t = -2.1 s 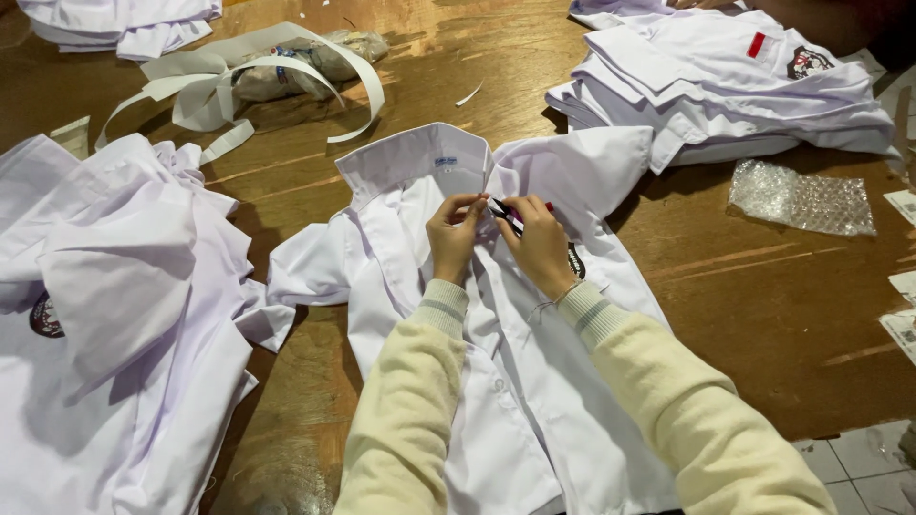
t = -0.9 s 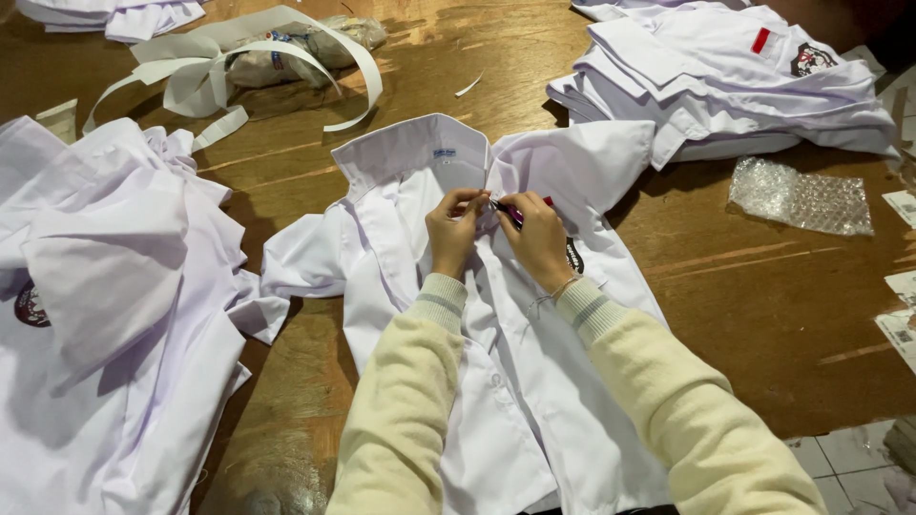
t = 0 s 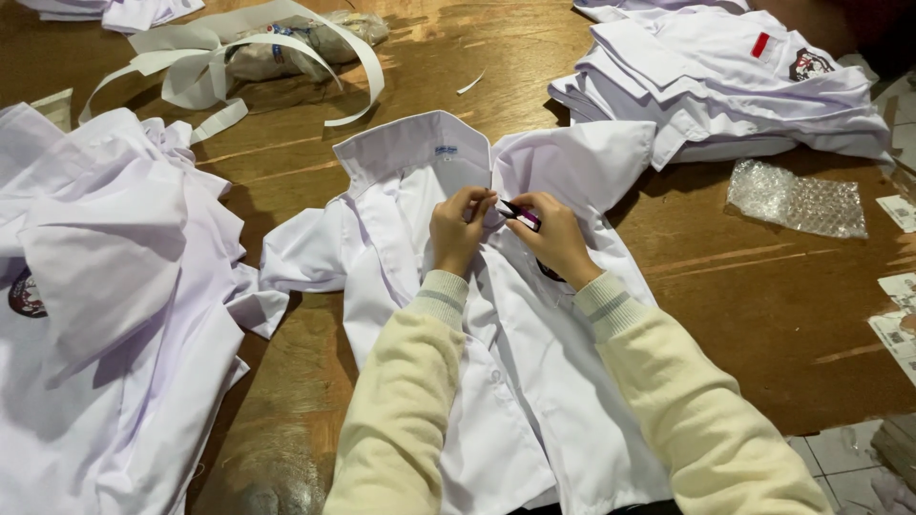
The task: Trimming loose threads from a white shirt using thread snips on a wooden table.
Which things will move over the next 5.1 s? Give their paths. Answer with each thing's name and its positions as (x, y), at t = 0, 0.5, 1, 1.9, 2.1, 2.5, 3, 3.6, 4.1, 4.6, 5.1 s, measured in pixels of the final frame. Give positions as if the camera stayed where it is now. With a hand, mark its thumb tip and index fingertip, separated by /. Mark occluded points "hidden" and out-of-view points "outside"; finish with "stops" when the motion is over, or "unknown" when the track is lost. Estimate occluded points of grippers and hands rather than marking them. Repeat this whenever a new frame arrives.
black and purple thread snips: (521, 215) (519, 218) (532, 206) (540, 207) (538, 207) (548, 192) (531, 223) (535, 207) (538, 207) stops
left hand: (497, 198)/(492, 197) (495, 200)/(494, 198) (491, 192)/(490, 192) (284, 160)/(254, 147) (321, 136)/(322, 151) (500, 210)/(503, 199) (497, 204)/(497, 197) (503, 211)/(502, 206) (504, 209)/(502, 201) (509, 217)/(510, 208) (515, 216)/(512, 208)
right hand: (510, 225)/(513, 203) (508, 226)/(509, 208) (523, 209)/(525, 194) (535, 189)/(532, 187) (537, 190)/(530, 186) (542, 184)/(538, 181) (528, 206)/(522, 207) (509, 209)/(524, 201) (522, 211)/(527, 203) stops

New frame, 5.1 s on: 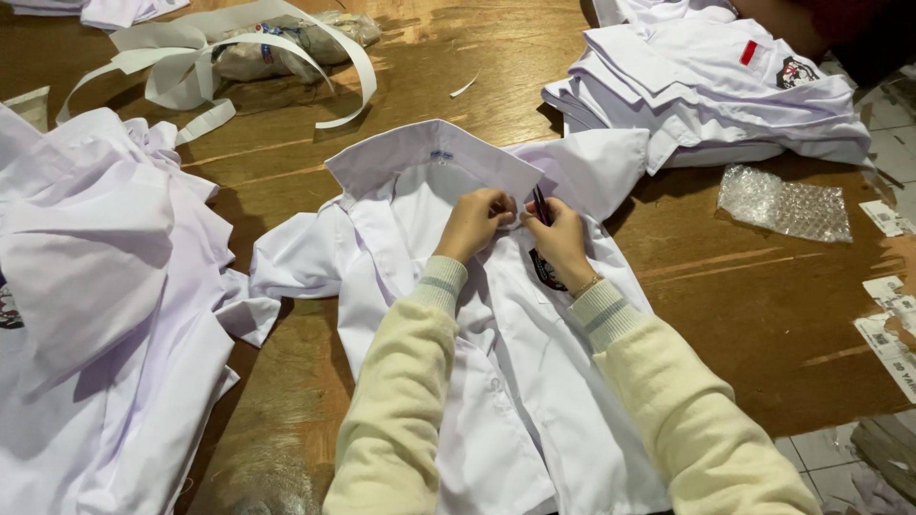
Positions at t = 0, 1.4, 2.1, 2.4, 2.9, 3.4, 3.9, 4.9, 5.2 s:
black and purple thread snips: (542, 207) (546, 219) (533, 217) (528, 217) (526, 217) (527, 218) (529, 217) (556, 197) (548, 196)
left hand: (514, 219)/(512, 211) (511, 218)/(511, 211) (513, 215)/(511, 209) (513, 215)/(511, 210) (512, 214)/(510, 209) (511, 216)/(509, 210) (511, 215)/(511, 209) (270, 168)/(234, 153) (352, 147)/(341, 124)
right hand: (522, 215)/(526, 208) (529, 229)/(534, 197) (535, 227)/(536, 212) (532, 228)/(532, 213) (532, 226)/(531, 216) (531, 230)/(529, 215) (531, 223)/(531, 217) (532, 199)/(546, 194) (521, 212)/(538, 196)

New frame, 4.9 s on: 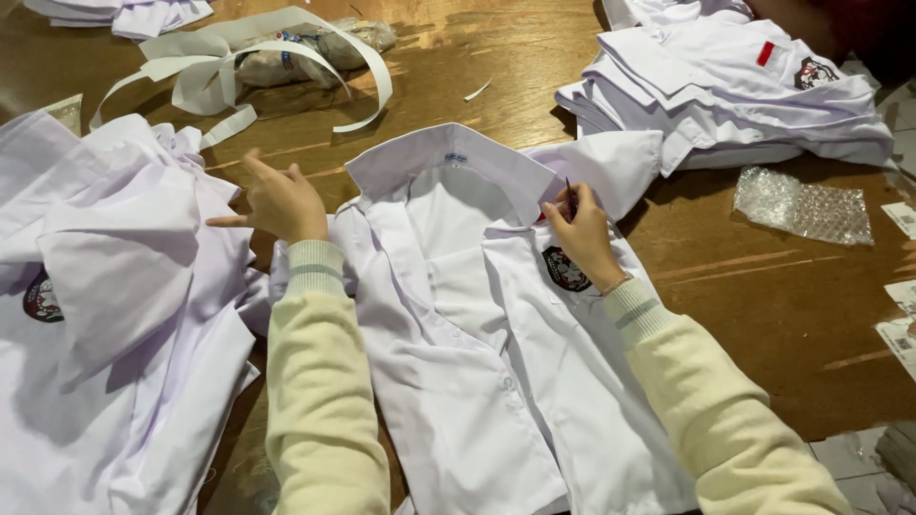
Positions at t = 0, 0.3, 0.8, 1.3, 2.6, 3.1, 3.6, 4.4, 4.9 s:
black and purple thread snips: (571, 202) (563, 200) (574, 202) (573, 203) (575, 203) (573, 203) (575, 207) (537, 213) (535, 209)
left hand: (290, 173)/(257, 159) (370, 153)/(360, 131) (532, 215)/(518, 210) (526, 215)/(524, 213) (528, 212)/(519, 204) (513, 198)/(511, 197) stops
right hand: (547, 203)/(560, 198) (535, 217)/(552, 201) (537, 210)/(556, 199) (536, 209)/(557, 200) (537, 207)/(556, 199) (541, 208)/(559, 200) (556, 214)/(556, 190) (534, 224)/(547, 215) (534, 220)/(544, 211)

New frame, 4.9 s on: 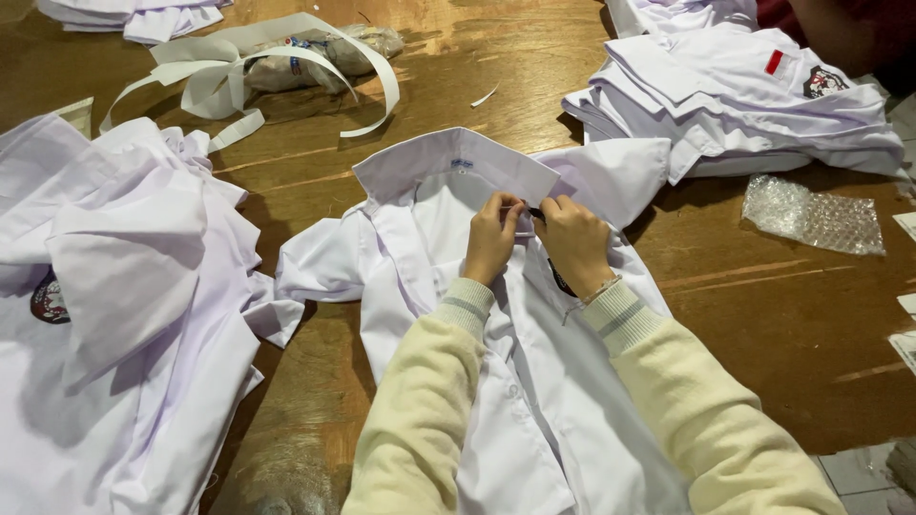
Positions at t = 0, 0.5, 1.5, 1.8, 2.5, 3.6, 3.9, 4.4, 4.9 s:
black and purple thread snips: (540, 215) (541, 216) (579, 185) (557, 208) (558, 213) (542, 224) (549, 228) (542, 228) (556, 227)
left hand: (522, 204)/(519, 204) (523, 205)/(520, 205) (434, 191)/(432, 181) (502, 228)/(506, 219) (518, 232)/(516, 233) (509, 235)/(513, 229) (508, 236)/(514, 236) (523, 247)/(519, 236) (519, 252)/(517, 233)
right hand: (538, 225)/(548, 216) (542, 225)/(550, 218) (563, 185)/(571, 174) (533, 216)/(536, 199) (532, 236)/(546, 224) (533, 238)/(535, 214) (538, 244)/(539, 220) (533, 248)/(540, 223) (549, 236)/(548, 218)

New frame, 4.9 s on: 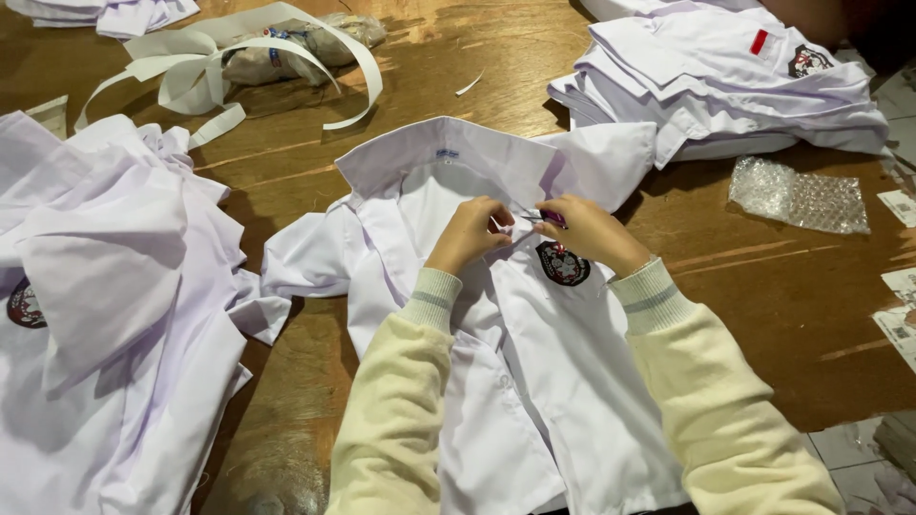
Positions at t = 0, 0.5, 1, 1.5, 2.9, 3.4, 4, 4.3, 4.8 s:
black and purple thread snips: (545, 217) (535, 230) (533, 232) (533, 231) (556, 188) (568, 180) (569, 194) stops
left hand: (509, 243)/(507, 224) (505, 245)/(503, 227) (502, 240)/(503, 230) (501, 239)/(503, 231) (334, 158)/(327, 144) (273, 169)/(254, 151) (443, 178)/(444, 159) (518, 238)/(511, 213) (497, 219)/(496, 215)
right hand: (538, 226)/(537, 208) (533, 244)/(534, 223) (527, 247)/(527, 229) (528, 243)/(525, 229) (546, 196)/(546, 183) (557, 182)/(558, 170) (542, 203)/(559, 202) (531, 214)/(551, 206) (540, 207)/(555, 201)

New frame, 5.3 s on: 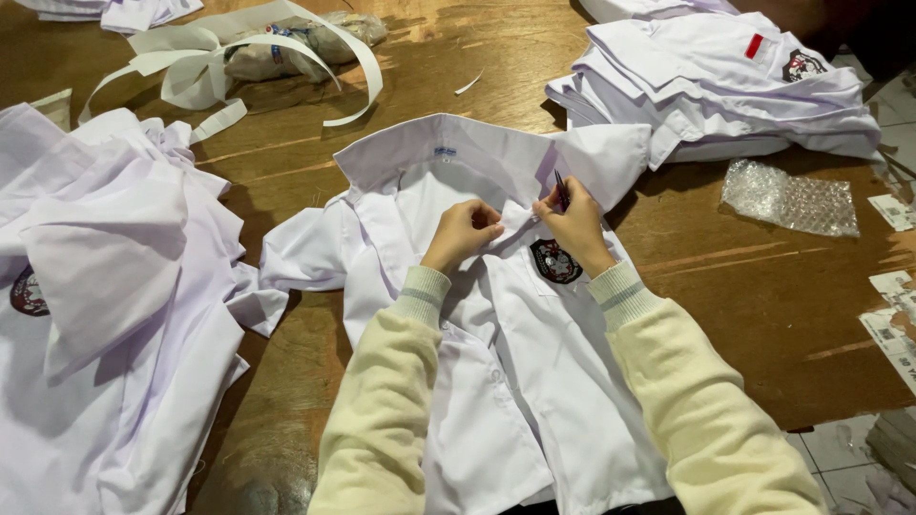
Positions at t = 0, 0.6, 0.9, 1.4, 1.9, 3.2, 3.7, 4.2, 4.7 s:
white collared shirt with badge: (492, 310) (492, 307) (493, 308) (496, 308) (499, 307) (499, 285) (501, 297) (490, 295) (497, 298)
black and purple thread snips: (563, 193) (551, 189) (543, 215) (648, 155) (665, 231) (672, 250) stops
left hand: (501, 229)/(498, 220) (486, 194)/(491, 186) (528, 187)/(504, 160) (541, 187)/(513, 164) (471, 173)/(471, 172) (461, 119)/(446, 108) (457, 155)/(445, 138) (304, 237)/(298, 224) (287, 180)/(258, 178)
right hand: (537, 205)/(552, 201) (520, 201)/(533, 194) (520, 237)/(536, 215) (610, 163)/(636, 154) (649, 230)/(679, 221) (695, 110)/(742, 79) (652, 174)/(689, 134) (497, 417)/(502, 374) (543, 369)/(553, 376)

